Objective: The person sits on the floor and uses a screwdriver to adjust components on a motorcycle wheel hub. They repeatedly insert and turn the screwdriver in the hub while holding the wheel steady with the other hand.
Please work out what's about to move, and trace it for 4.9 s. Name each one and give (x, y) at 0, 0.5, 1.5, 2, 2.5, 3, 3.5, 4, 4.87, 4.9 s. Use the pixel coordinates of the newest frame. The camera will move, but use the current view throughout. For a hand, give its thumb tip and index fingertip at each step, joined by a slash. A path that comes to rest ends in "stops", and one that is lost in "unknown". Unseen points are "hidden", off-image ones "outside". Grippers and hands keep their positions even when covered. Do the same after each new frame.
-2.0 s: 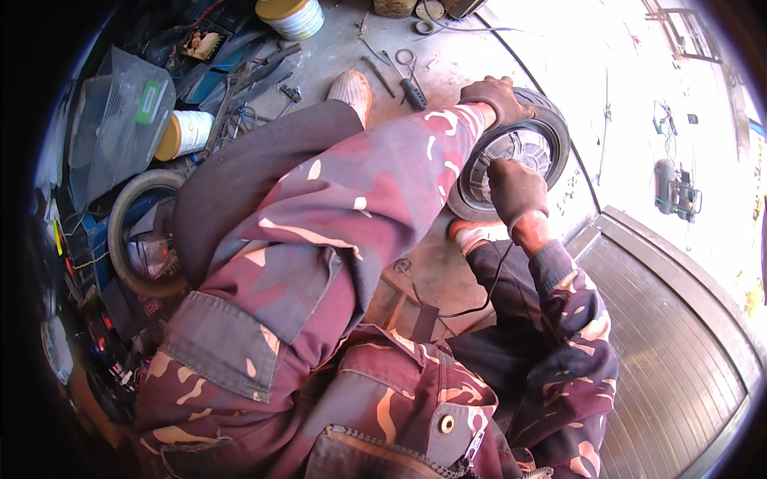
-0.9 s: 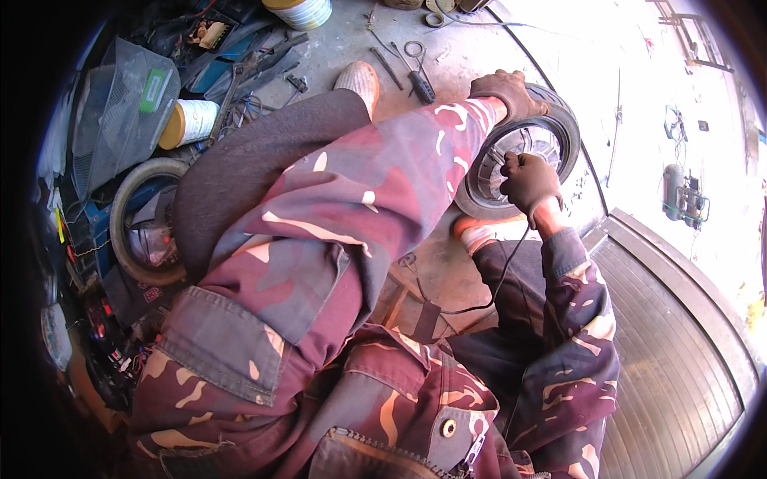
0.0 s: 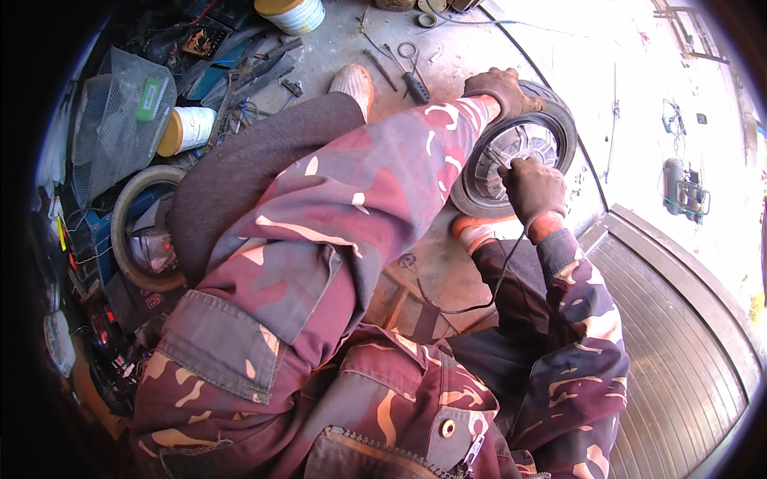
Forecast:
right hand: (501, 171)/(516, 174) (498, 157)/(484, 180) (502, 159)/(489, 165) (486, 169)/(507, 172) (513, 151)/(496, 167) (508, 167)/(493, 165) (501, 165)/(491, 169) (497, 153)/(491, 165) stops

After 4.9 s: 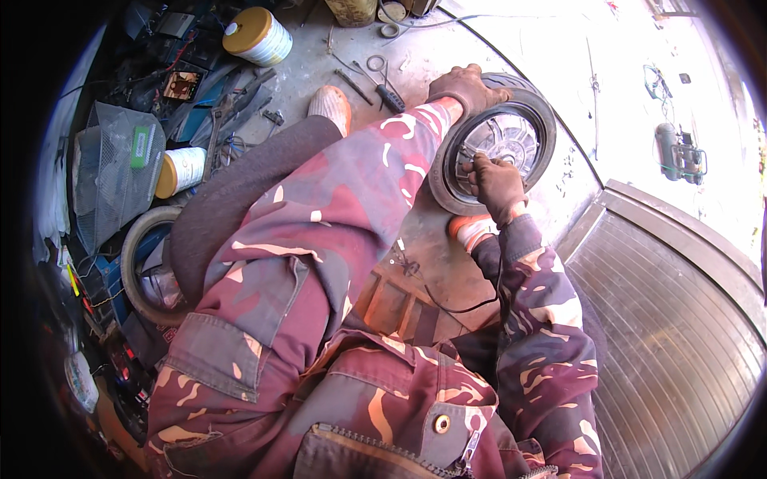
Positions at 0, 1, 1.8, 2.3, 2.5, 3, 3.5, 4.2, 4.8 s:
small metal screwdriver: (469, 152) (475, 154) (544, 154) stops
left hand: (507, 94)/(472, 73) (508, 95)/(470, 73) (502, 95)/(465, 71) (501, 94)/(465, 71) (500, 93)/(464, 71) (502, 93)/(466, 70) (493, 96)/(463, 71) (474, 90)/(481, 83) (498, 91)/(464, 72)
right hand: (477, 149)/(467, 165) (484, 149)/(482, 169) (553, 161)/(552, 173) (547, 156)/(549, 169) (546, 157)/(550, 167) (546, 167)/(546, 166) (549, 159)/(549, 161) (545, 162)/(552, 156) (544, 156)/(540, 171)

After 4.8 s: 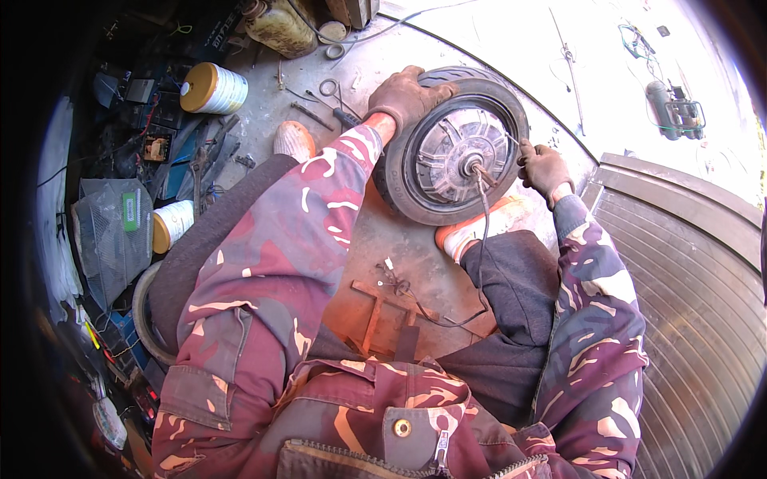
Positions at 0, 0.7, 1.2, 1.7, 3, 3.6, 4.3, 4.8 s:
left hand: (452, 87)/(416, 75) (430, 94)/(439, 81) (454, 90)/(416, 76) (452, 94)/(417, 74) (451, 89)/(415, 76) (439, 91)/(432, 77) (444, 92)/(408, 72) (435, 88)/(415, 78)
right hand: (521, 144)/(521, 161) (520, 142)/(530, 156) (523, 147)/(539, 156) (521, 141)/(510, 165) (526, 148)/(543, 158) (517, 149)/(520, 166) (516, 142)/(500, 168) (520, 140)/(497, 159)

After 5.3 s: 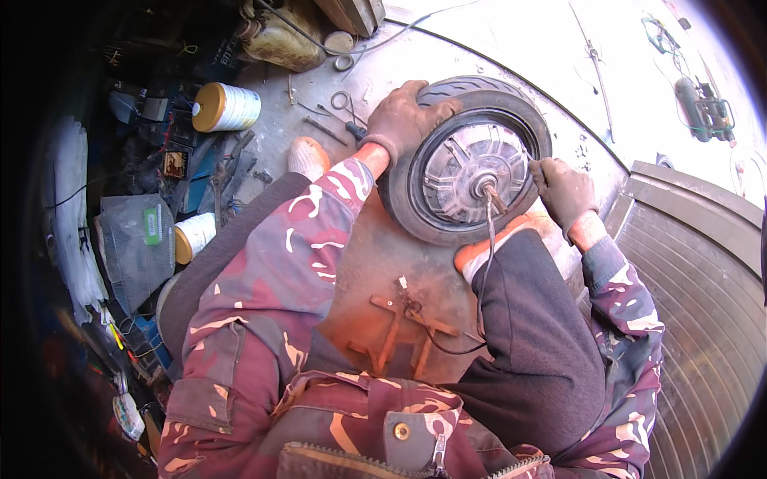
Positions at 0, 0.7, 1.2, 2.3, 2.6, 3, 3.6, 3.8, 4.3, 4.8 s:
right hand: (531, 166)/(545, 178) (555, 162)/(546, 175) (538, 163)/(537, 177) (540, 166)/(542, 184) (533, 170)/(551, 180) (552, 170)/(531, 176) (539, 171)/(542, 178) (541, 162)/(520, 170) (540, 164)/(529, 185) (537, 167)/(548, 176)

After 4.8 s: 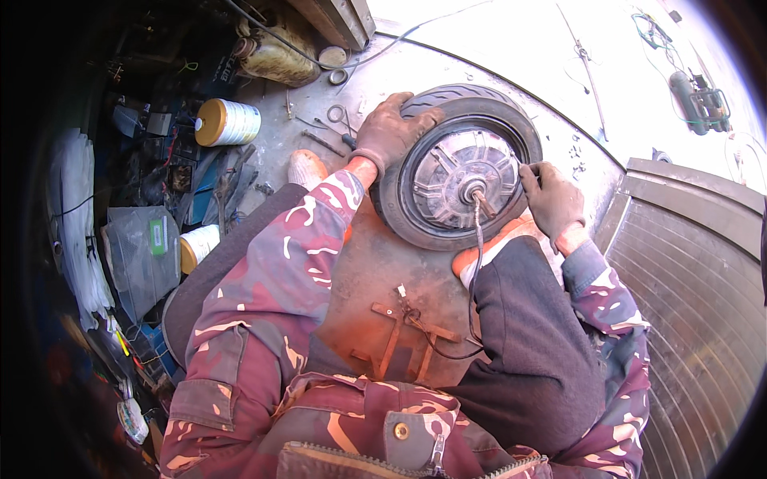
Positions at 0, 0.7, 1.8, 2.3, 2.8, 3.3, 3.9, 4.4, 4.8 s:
left hand: (439, 116)/(404, 100) (439, 115)/(407, 95) (439, 117)/(405, 97) (440, 116)/(405, 100) (436, 113)/(402, 96) (415, 121)/(394, 104) (419, 122)/(412, 109) (426, 123)/(401, 106) (426, 123)/(400, 107)
right hand: (522, 170)/(534, 178) (541, 164)/(516, 170) (519, 177)/(534, 179) (512, 182)/(531, 181) (507, 176)/(530, 178) (508, 174)/(523, 175) (530, 154)/(505, 163) (525, 171)/(549, 174) (531, 177)/(533, 175)

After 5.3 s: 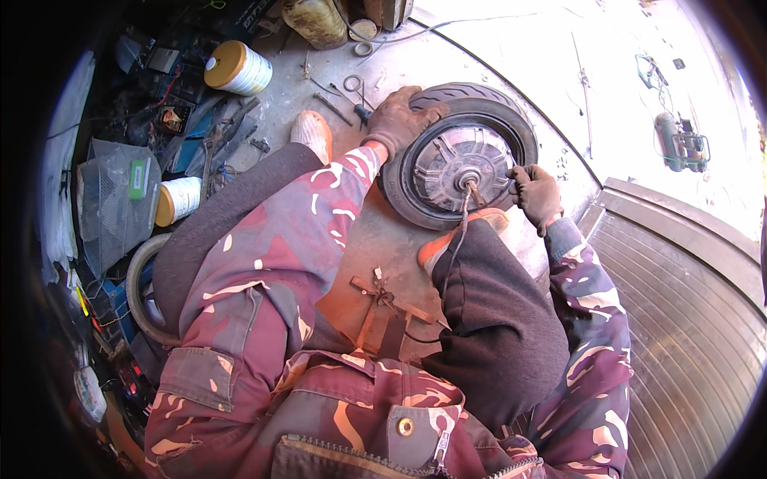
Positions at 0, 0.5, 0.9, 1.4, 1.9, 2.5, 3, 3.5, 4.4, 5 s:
right hand: (514, 168)/(511, 177) (514, 166)/(506, 174) (507, 166)/(508, 183) (509, 160)/(491, 168) (509, 165)/(511, 180) (509, 171)/(515, 177) (523, 166)/(501, 162) (516, 173)/(528, 173) (520, 172)/(509, 183) (503, 172)/(491, 183)

